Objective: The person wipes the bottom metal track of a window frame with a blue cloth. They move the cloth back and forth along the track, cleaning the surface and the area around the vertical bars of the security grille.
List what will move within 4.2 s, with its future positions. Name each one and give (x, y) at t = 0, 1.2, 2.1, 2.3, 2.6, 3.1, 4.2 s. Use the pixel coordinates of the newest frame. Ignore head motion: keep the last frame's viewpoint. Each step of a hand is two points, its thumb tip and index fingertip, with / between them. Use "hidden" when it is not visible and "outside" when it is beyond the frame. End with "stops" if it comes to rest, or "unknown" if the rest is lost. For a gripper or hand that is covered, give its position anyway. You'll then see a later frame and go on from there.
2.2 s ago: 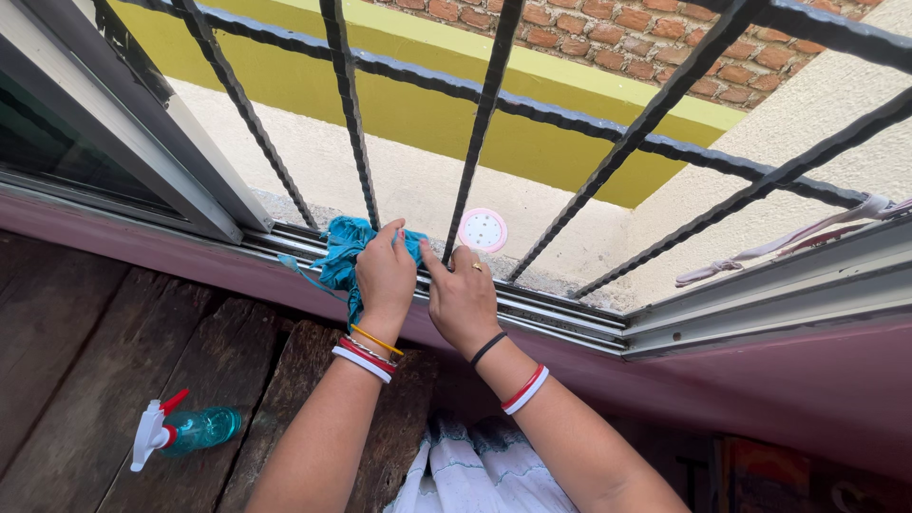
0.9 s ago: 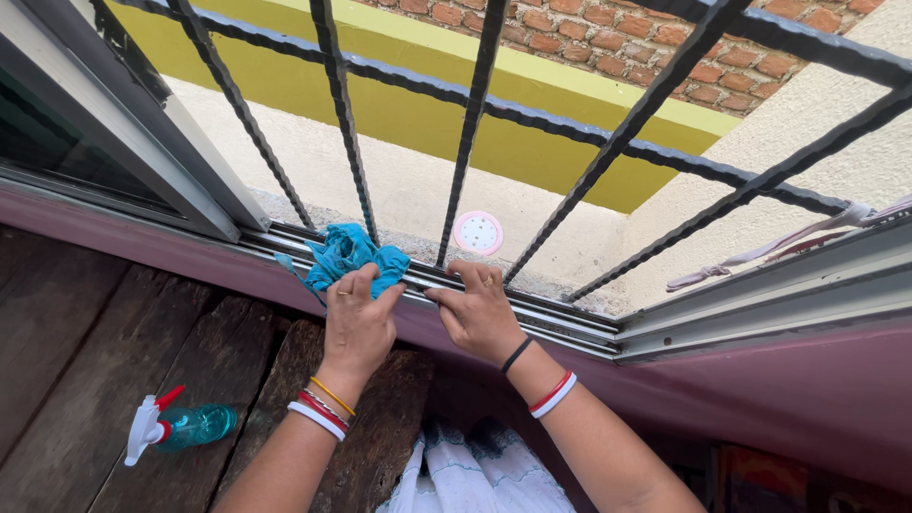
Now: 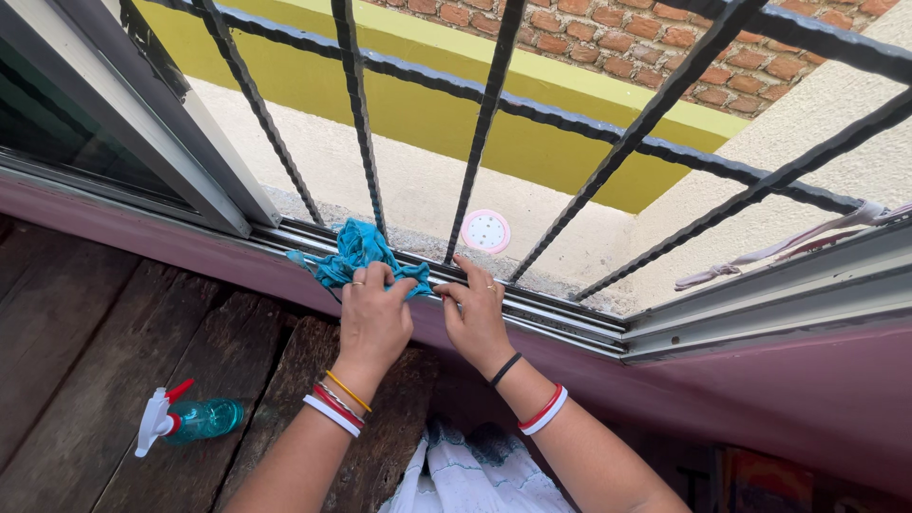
blue cloth: (356, 259) (358, 262) (372, 269) (370, 267) (365, 256) (377, 266) (319, 243)
left hand: (404, 301)/(410, 284) (410, 296)/(417, 282) (403, 248)/(410, 244) (401, 246)/(407, 239) (415, 281)/(404, 259) (414, 310)/(423, 292) (330, 262)/(336, 247)
right hand: (447, 299)/(437, 292) (435, 304)/(428, 288) (429, 263)/(429, 242) (424, 272)/(422, 258) (452, 275)/(460, 275) (464, 279)/(465, 282) (443, 276)/(438, 277)

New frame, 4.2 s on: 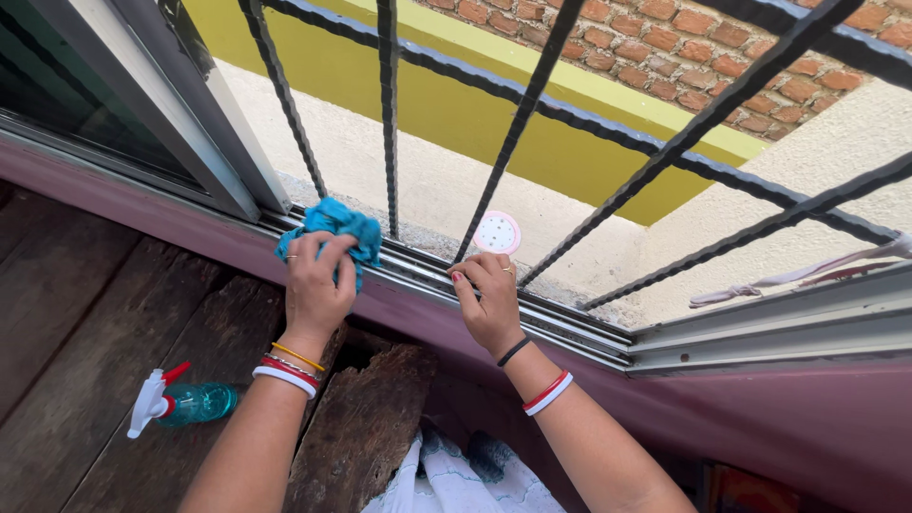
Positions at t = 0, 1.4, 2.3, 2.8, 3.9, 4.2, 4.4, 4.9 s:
blue cloth: (333, 234) (345, 235) (388, 250) (439, 272) (530, 300) (537, 300) (572, 310) (568, 305)
left hand: (343, 255)/(350, 239) (370, 258)/(370, 243) (380, 270)/(408, 264) (455, 300)/(475, 275) (538, 336)/(574, 331) (553, 336)/(581, 333) (566, 339)/(597, 325) (574, 340)/(593, 335)
right hand: (458, 276)/(453, 276) (452, 270)/(449, 269) (489, 265)/(480, 267) (495, 266)/(482, 266) (600, 283)/(568, 284) (612, 297)/(575, 296) (645, 308)/(606, 302) (638, 307)/(604, 306)

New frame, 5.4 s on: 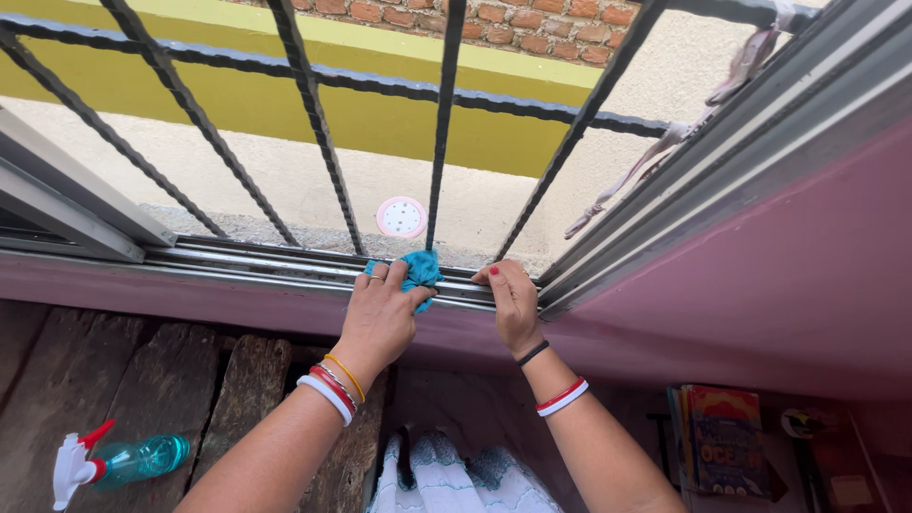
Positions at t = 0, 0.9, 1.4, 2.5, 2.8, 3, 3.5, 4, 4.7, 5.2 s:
blue cloth: (410, 274) (321, 269) (222, 269) (177, 265) (176, 271) (215, 277) (208, 274) (274, 289) (174, 278) (214, 294)
left hand: (407, 305)/(429, 291) (308, 302)/(336, 282) (227, 304)/(248, 274) (190, 276)/(185, 281) (212, 285)/(216, 295) (233, 291)/(238, 292) (243, 290)/(253, 292) (301, 305)/(321, 293) (216, 285)/(213, 273) (287, 297)/(292, 288)
right hand: (497, 268)/(480, 281) (379, 291)/(380, 297) (352, 292)/(350, 295) (337, 291)/(333, 288) (333, 290)/(329, 286) (334, 291)/(331, 287) (338, 290)/(328, 290) (345, 285)/(339, 287) (346, 281)/(338, 290) (342, 290)/(344, 287)

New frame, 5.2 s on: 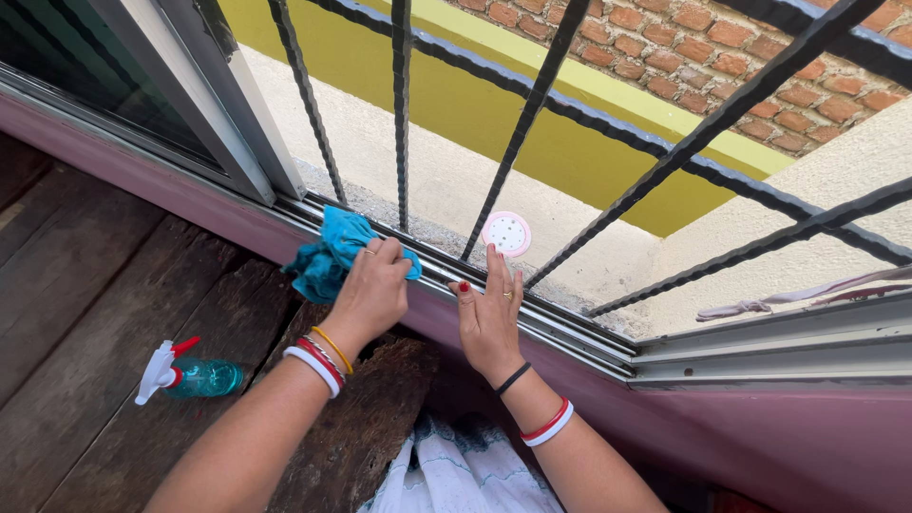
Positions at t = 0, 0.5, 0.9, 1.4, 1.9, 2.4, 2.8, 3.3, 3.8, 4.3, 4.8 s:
blue cloth: (339, 254) (364, 268) (365, 266) (376, 278) (377, 276) (374, 275) (371, 265) (366, 272) (369, 271) (380, 272) (384, 272)
left hand: (401, 275)/(407, 267) (424, 284)/(435, 279) (421, 279)/(433, 273) (424, 236)/(426, 233) (430, 232)/(432, 230) (408, 248)/(408, 234) (416, 291)/(420, 270) (420, 293)/(429, 280) (418, 290)/(431, 275) (424, 246)/(433, 232) (418, 255)/(416, 243)
right hand: (460, 286)/(452, 280) (457, 271)/(485, 241) (470, 261)/(490, 241) (458, 250)/(451, 234) (443, 261)/(450, 234) (477, 299)/(471, 291) (461, 309)/(457, 290) (446, 305)/(436, 281) (449, 305)/(435, 281) (455, 261)/(445, 235) (449, 258)/(457, 257)

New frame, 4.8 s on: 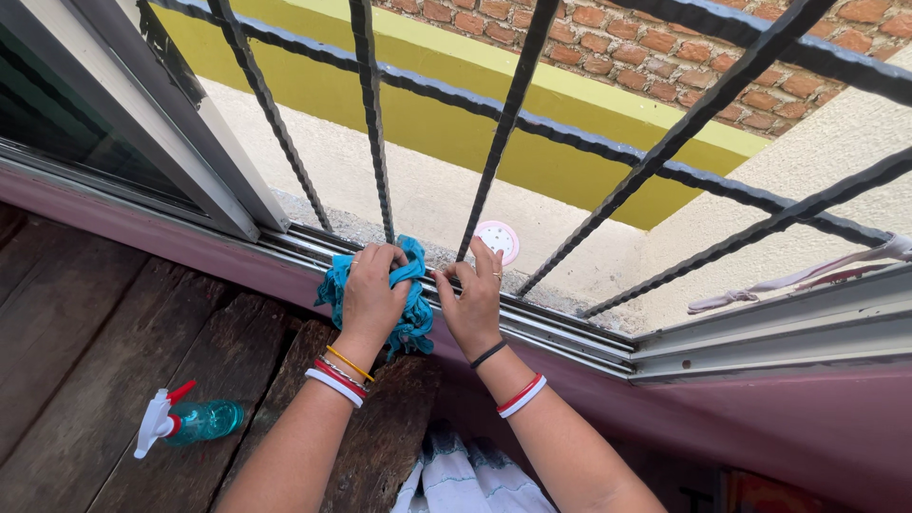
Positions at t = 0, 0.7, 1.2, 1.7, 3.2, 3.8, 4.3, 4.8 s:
blue cloth: (373, 295) (364, 294) (357, 294) (364, 295) (370, 294) (375, 286) (327, 255) (333, 275)
left hand: (406, 275)/(403, 263) (403, 304)/(410, 300) (411, 308)/(421, 293) (410, 305)/(423, 291) (429, 290)/(426, 265) (414, 307)/(442, 290) (360, 274)/(364, 255) (384, 282)/(396, 259)
right hand: (437, 275)/(445, 273) (452, 318)/(437, 300) (445, 317)/(427, 298) (445, 318)/(428, 295) (443, 285)/(442, 264) (468, 285)/(464, 277) (465, 293)/(459, 292) (463, 290)/(455, 286)

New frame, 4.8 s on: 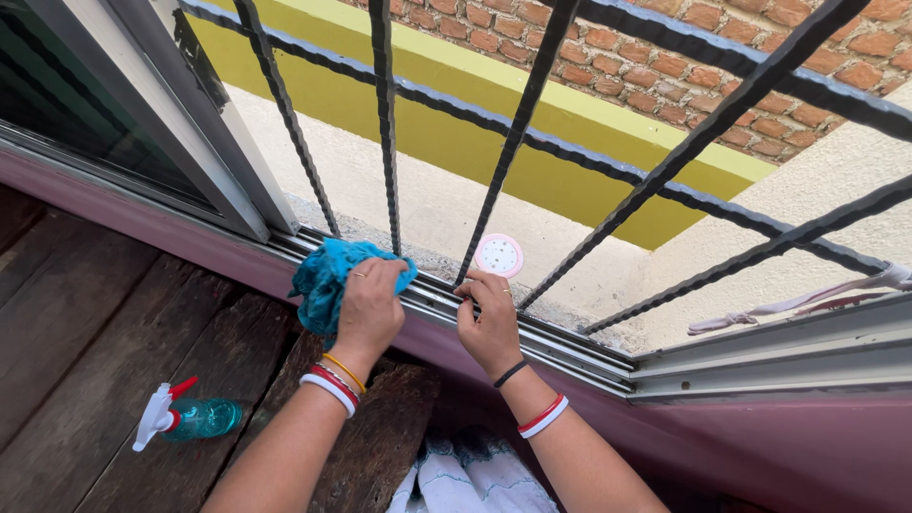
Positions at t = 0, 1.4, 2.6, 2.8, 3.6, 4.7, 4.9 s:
blue cloth: (342, 279) (318, 267) (325, 288) (320, 271) (324, 282) stops
left hand: (391, 288)/(404, 266) (347, 254)/(348, 245) (347, 248)/(349, 244) (347, 252)/(346, 242) (347, 250)/(350, 244) (359, 255)/(350, 248) (380, 262)/(371, 252)
right hand: (468, 299)/(460, 295) (449, 297)/(452, 292) stops

